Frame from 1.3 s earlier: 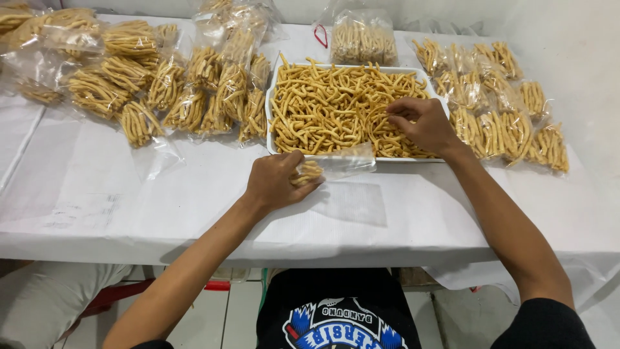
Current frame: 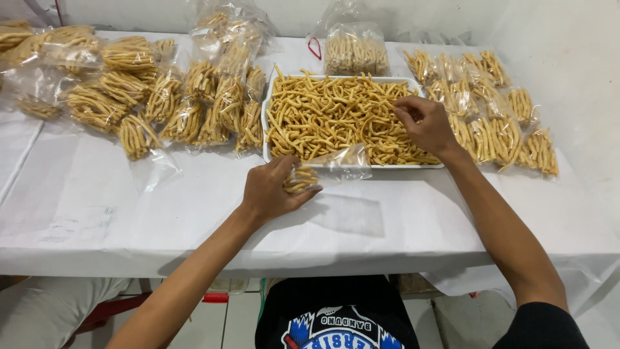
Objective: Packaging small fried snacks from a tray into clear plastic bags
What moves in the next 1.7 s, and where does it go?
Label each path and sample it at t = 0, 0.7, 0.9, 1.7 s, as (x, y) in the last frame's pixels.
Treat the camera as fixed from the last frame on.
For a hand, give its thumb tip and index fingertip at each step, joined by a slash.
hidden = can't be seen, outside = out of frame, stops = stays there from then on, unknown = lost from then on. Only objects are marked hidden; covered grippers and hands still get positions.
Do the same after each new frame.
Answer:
right hand: (396, 112)/(391, 106) (382, 132)/(384, 124) (380, 144)/(382, 129) (368, 145)/(380, 146)

